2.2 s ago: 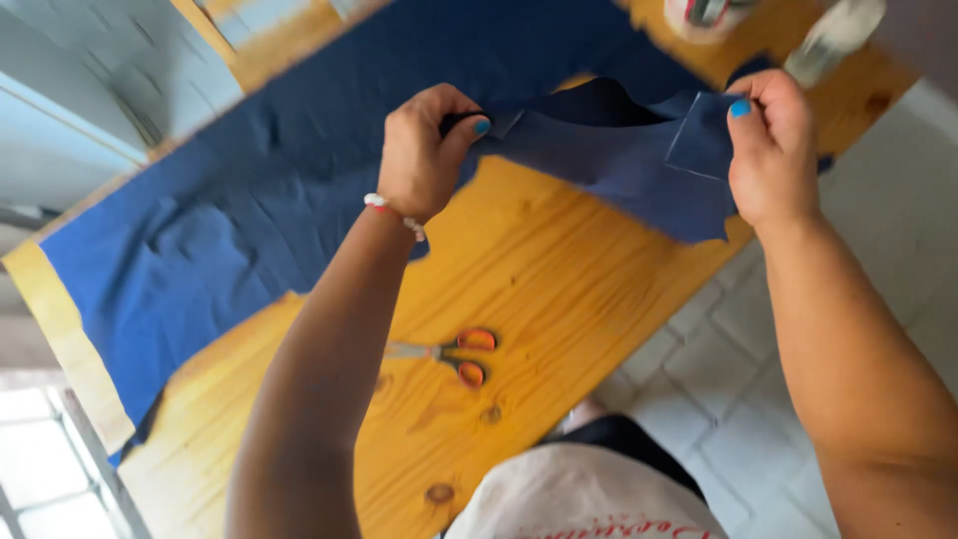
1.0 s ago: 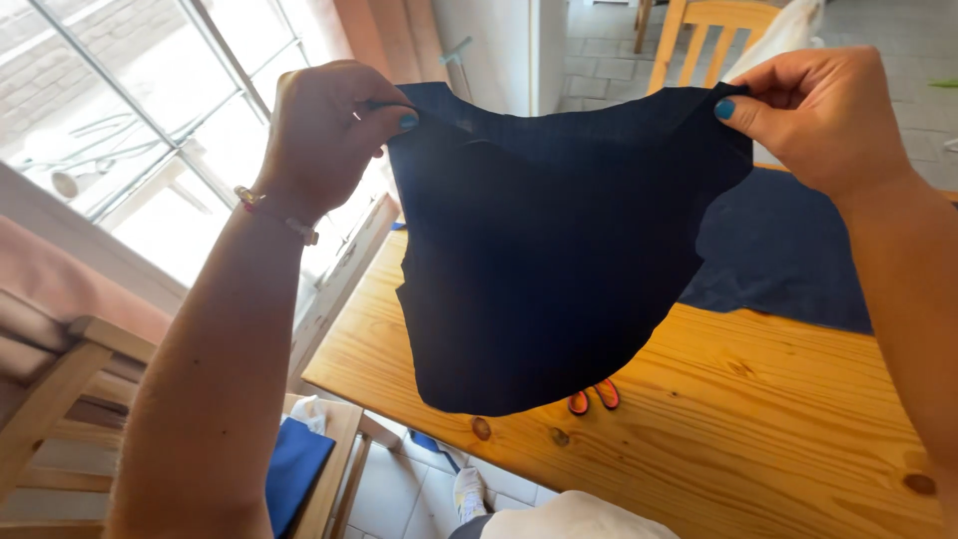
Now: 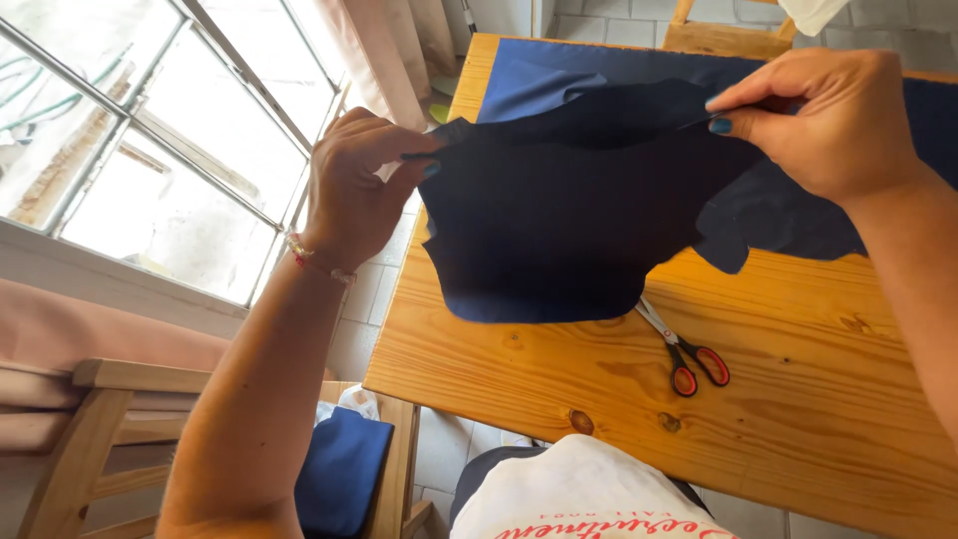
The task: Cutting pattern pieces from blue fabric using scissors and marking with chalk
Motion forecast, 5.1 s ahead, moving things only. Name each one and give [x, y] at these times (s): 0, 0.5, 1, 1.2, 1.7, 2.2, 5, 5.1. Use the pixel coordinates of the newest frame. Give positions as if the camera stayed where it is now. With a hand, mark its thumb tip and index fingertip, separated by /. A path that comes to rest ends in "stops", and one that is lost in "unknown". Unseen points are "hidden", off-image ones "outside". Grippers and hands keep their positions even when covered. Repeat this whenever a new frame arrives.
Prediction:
cut navy blue fabric pattern piece: [561, 210] [610, 225] [618, 236] [621, 235] [642, 239] [652, 233] [553, 270] [556, 280]
left hand: [432, 159]/[437, 137] [448, 155]/[451, 140] [460, 148]/[477, 134] [461, 144]/[471, 131] [471, 139]/[491, 131] [475, 119]/[483, 118] [439, 438]/[469, 418] [470, 445]/[494, 431]
right hand: [714, 121]/[714, 83] [764, 104]/[791, 90] [797, 97]/[842, 76] [804, 101]/[816, 66] [817, 110]/[837, 77] [826, 61]/[834, 35] [827, 394]/[786, 392] [708, 399]/[681, 399]

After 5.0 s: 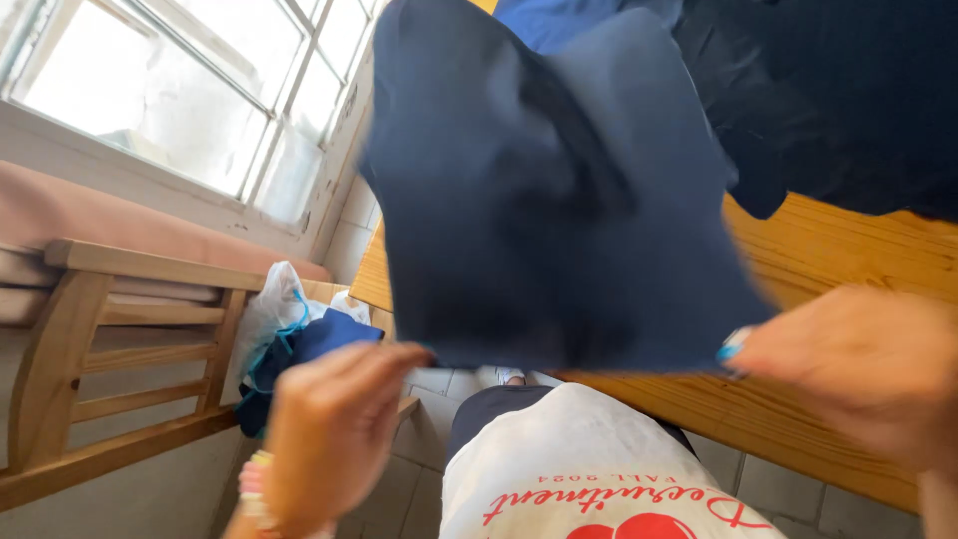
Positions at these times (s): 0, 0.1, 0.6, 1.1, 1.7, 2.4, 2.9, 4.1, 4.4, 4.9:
cut navy blue fabric pattern piece: [546, 202] [554, 211] [562, 237] [600, 149] [551, 218] [594, 243] [650, 268] [637, 277] stops
left hand: [393, 378]/[428, 361] [437, 377]/[463, 366] [460, 366]/[479, 356] [421, 247]/[446, 231] [477, 390]/[494, 377] [619, 386]/[632, 395] [665, 375]/[687, 359] [479, 248]/[475, 239] [488, 253]/[481, 251] [486, 250]/[481, 247]
right hand: [838, 386]/[791, 377] [698, 363]/[669, 358] [653, 350]/[645, 343] [724, 222]/[696, 221] [639, 363]/[628, 362] [774, 303]/[751, 303] unknown

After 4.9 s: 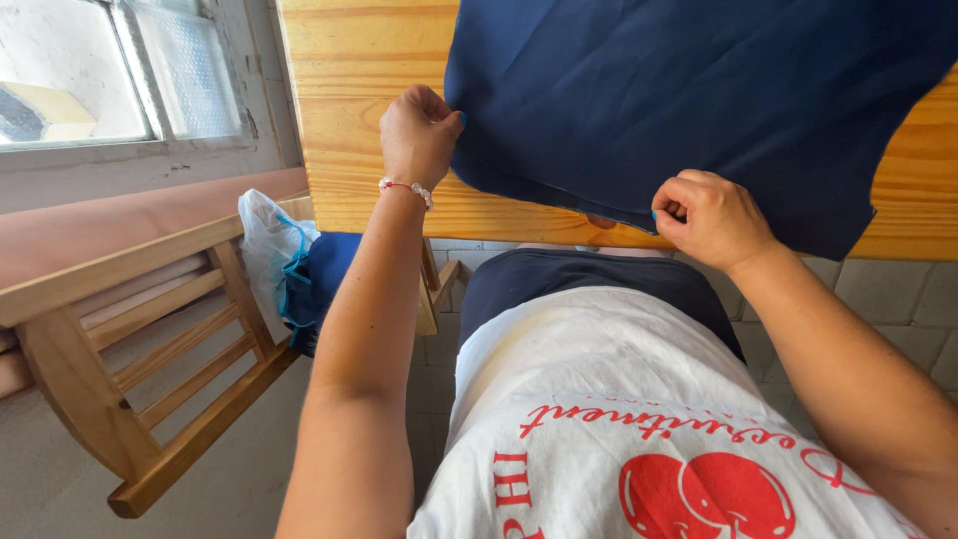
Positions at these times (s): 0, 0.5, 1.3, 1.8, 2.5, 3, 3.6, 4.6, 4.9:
cut navy blue fabric pattern piece: [681, 97] [669, 100] [685, 53] [645, 96] [657, 80] [682, 69] [686, 65] [696, 60] [671, 62]
left hand: [456, 121]/[448, 120] [450, 153]/[437, 146] [463, 161]/[439, 154] [454, 213]/[436, 206] outside outside outside outside [460, 83]/[440, 90]
right hand: [668, 213]/[664, 213] [667, 222]/[680, 227] [848, 196]/[897, 171] [863, 206]/[881, 200] outside outside outside outside [905, 92]/[916, 79]

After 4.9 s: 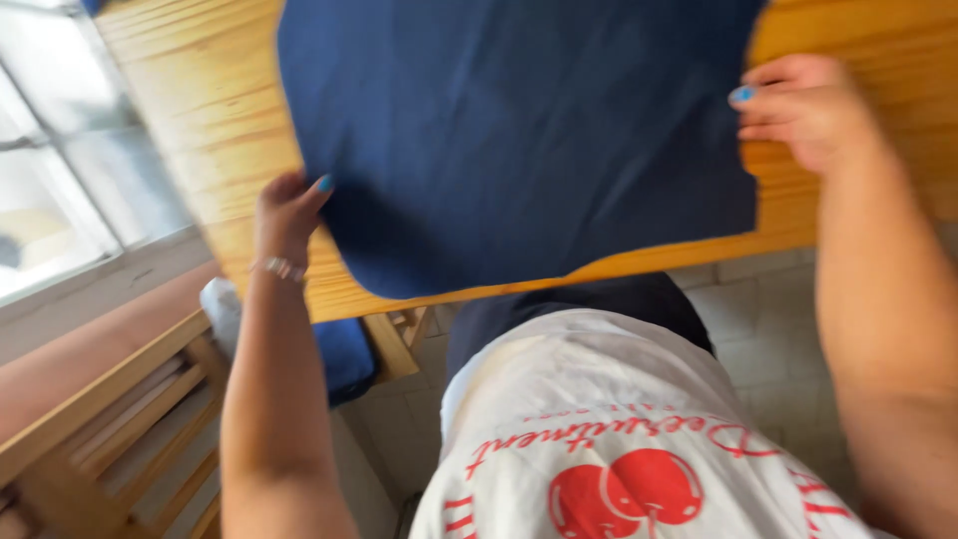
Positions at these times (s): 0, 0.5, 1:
cut navy blue fabric pattern piece: [516, 120] [509, 131] [529, 151]
left hand: [332, 180]/[314, 192] [356, 261]/[350, 258] [362, 260]/[354, 259]
right hand: [741, 100]/[752, 82] [717, 192]/[733, 174] [715, 221]/[721, 192]

